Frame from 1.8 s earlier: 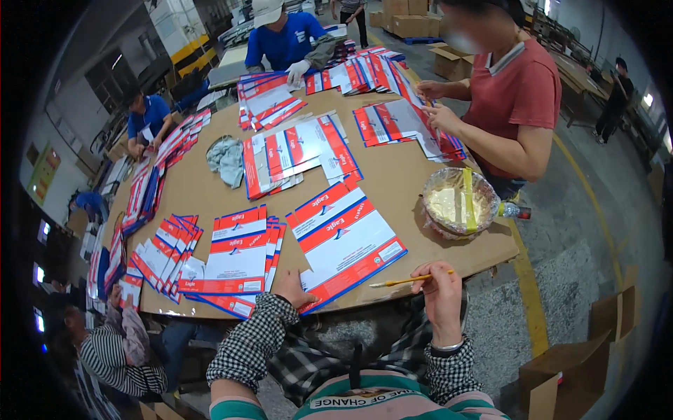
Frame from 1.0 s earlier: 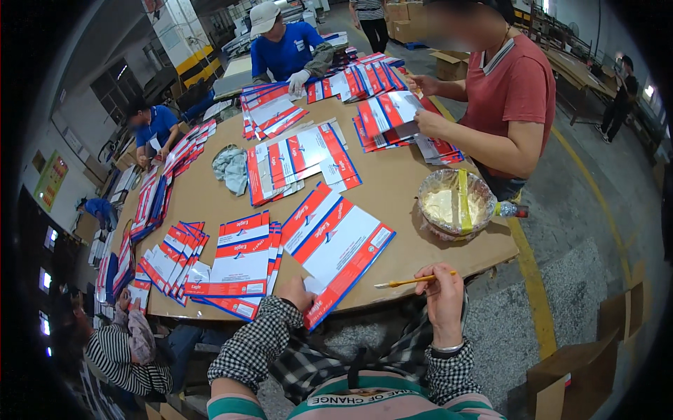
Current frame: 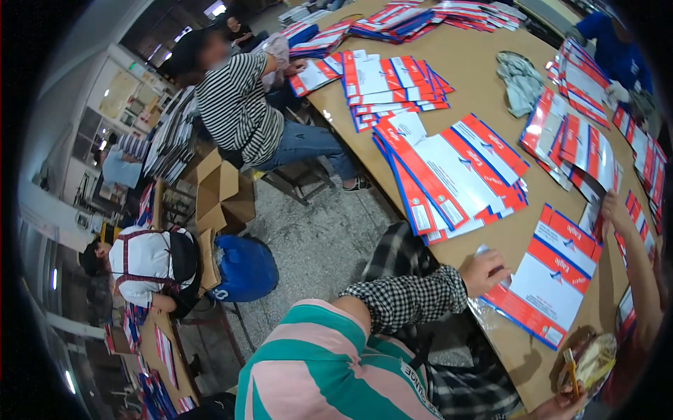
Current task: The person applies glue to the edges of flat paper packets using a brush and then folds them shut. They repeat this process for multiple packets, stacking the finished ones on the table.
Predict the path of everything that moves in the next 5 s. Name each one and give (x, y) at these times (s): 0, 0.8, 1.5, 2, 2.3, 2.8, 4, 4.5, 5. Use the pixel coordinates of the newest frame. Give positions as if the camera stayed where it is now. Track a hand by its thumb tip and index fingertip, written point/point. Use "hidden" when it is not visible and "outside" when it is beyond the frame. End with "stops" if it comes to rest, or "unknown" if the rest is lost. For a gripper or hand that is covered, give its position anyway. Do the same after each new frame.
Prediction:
yellow glue brush: (573, 375) (578, 390) (593, 392) (598, 363) (597, 379) (582, 363) (533, 295) stops
left hand: (507, 272)/(506, 268) (509, 269)/(508, 267) (488, 260)/(491, 257) (491, 255)/(493, 253) (497, 265)/(497, 261) (504, 267)/(498, 266) (492, 271)/(495, 268) stops
right hand: (589, 394)/(591, 382) (582, 400)/(589, 402) (603, 398)/(598, 392) (614, 359)/(602, 362) (612, 376)/(606, 373) (602, 382)/(599, 373) (553, 291)/(544, 293) (553, 295)/(543, 295) (548, 297)/(541, 297)

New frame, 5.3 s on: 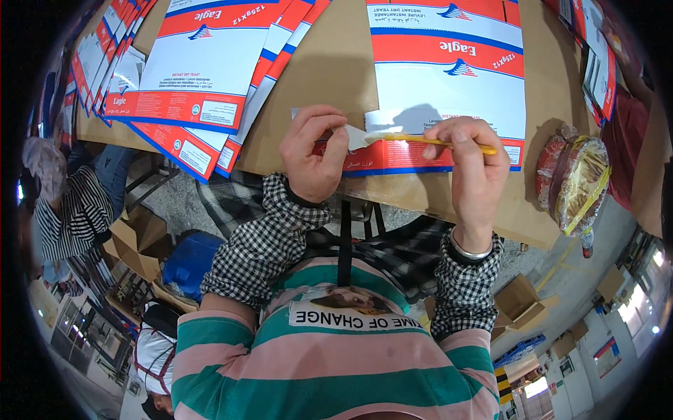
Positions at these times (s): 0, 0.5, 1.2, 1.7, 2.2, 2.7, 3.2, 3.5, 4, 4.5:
yellow glue brush: (429, 141) (428, 141) (440, 126) (436, 127) (432, 124) (433, 124) (437, 125) (435, 123) (426, 133) (456, 165)
red, white and blue Eagle paper packet: (448, 90) (448, 90) (449, 91) (448, 90) (447, 90) (448, 90) (449, 91) (449, 90) (449, 90) (451, 70)
right hand: (455, 132)/(443, 138) (455, 131)/(443, 135) (469, 111)/(449, 118) (458, 106)/(442, 119) (455, 105)/(440, 117) (458, 102)/(442, 115) (466, 101)/(449, 113) (465, 106)/(447, 118) (457, 118)/(441, 125) (498, 147)/(485, 152)

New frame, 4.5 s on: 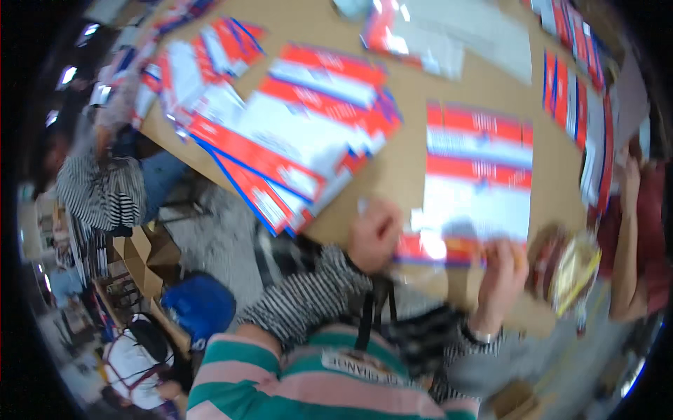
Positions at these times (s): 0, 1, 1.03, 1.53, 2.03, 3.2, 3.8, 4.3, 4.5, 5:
yellow glue brush: (473, 247) (505, 357) (506, 359) (507, 367) (505, 363) (568, 305) (566, 318) stops
red, white and blue Eagle paper packet: (476, 187) (460, 222) (463, 224) (341, 112) (323, 107) (303, 103) (317, 114) (295, 122) (301, 123) (306, 123)
left hand: (397, 223)/(397, 218) (401, 253)/(406, 259) (401, 255)/(406, 259) (252, 151)/(263, 151) (249, 129)/(256, 135) (228, 154)/(224, 157) (244, 128)/(232, 143) (245, 139)/(230, 151) stops
right hand: (502, 243)/(493, 247) (542, 362)/(532, 356) (543, 365)/(531, 360) (546, 378)/(532, 372) (544, 370)/(534, 364) (570, 319)/(569, 311) (512, 266)/(509, 253) (284, 185)/(272, 163) (284, 183)/(268, 162) (374, 118)/(391, 102)

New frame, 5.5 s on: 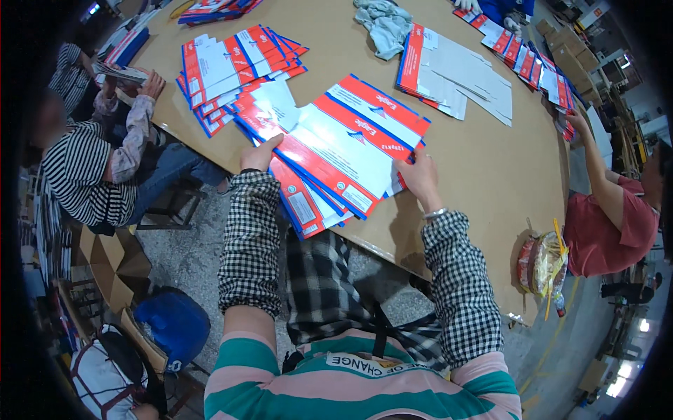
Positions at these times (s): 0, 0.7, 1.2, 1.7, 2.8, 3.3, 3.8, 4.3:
stack of Eagle paper packets: (342, 152) (456, 119) (485, 207) (479, 209) (488, 219) (492, 219) (487, 224) (501, 233)
left hand: (277, 137)/(268, 148) (400, 180)/(385, 131) (432, 226)/(425, 177) (434, 235)/(417, 150) (458, 261)/(444, 140) (465, 258)/(443, 140) (421, 250)/(421, 145) (428, 238)/(431, 178)
right hand: (397, 160)/(410, 155) (538, 184)/(577, 146) (480, 241)/(494, 199) (469, 261)/(491, 190) (502, 261)/(537, 257) (525, 278)/(555, 262) (496, 291)/(513, 292) (487, 306)/(504, 298)

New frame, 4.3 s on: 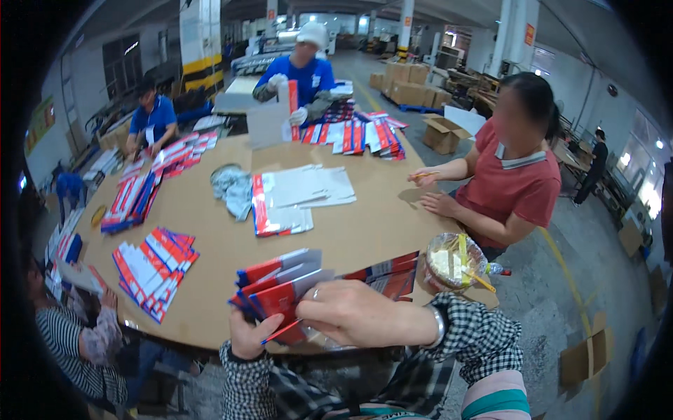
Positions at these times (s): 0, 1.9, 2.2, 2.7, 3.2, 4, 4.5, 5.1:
stack of Eagle paper packets: (300, 289) (304, 334) (306, 329) (310, 323) (313, 318) (316, 318) (304, 303) (275, 296)
left hand: (281, 318)/(264, 286) (297, 346)/(283, 313) (296, 337)/(280, 309) (294, 328)/(285, 309) (297, 319)/(285, 298) (296, 321)/(289, 304) (298, 332)/(275, 296) (257, 309)/(238, 293)
right hand: (310, 329)/(316, 319) (344, 368)/(329, 356) (357, 384)/(342, 372) (373, 393)/(356, 380) (368, 386)/(353, 371) (370, 374)/(352, 359) (333, 305)/(334, 296) (273, 250)/(267, 205)

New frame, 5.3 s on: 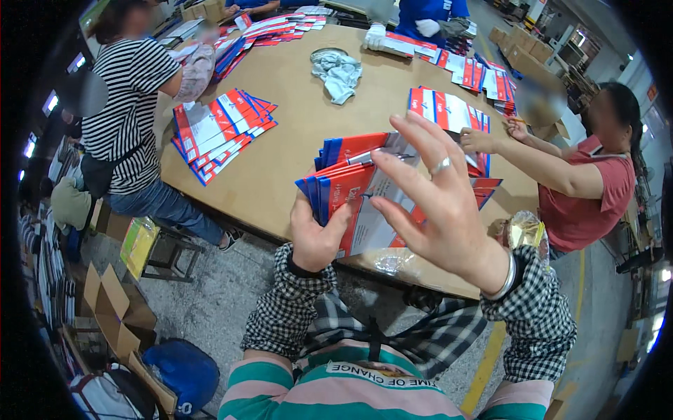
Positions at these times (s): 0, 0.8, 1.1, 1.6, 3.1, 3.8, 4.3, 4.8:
stack of Eagle paper packets: (368, 191) (386, 192) (389, 189) (388, 198) (367, 198) (393, 199) (388, 190) (380, 200)
left hand: (348, 204)/(324, 168) (373, 227)/(337, 167) (375, 226)/(340, 165) (383, 234)/(333, 159) (391, 227)/(347, 159) (398, 238)/(344, 165) (398, 238)/(342, 156) (385, 226)/(354, 170)
right hand: (388, 204)/(378, 151) (413, 219)/(437, 186) (418, 204)/(446, 163) (480, 184)/(415, 158) (374, 214)/(364, 152) (440, 190)/(426, 176) (424, 180)/(408, 172) (415, 192)/(403, 176)

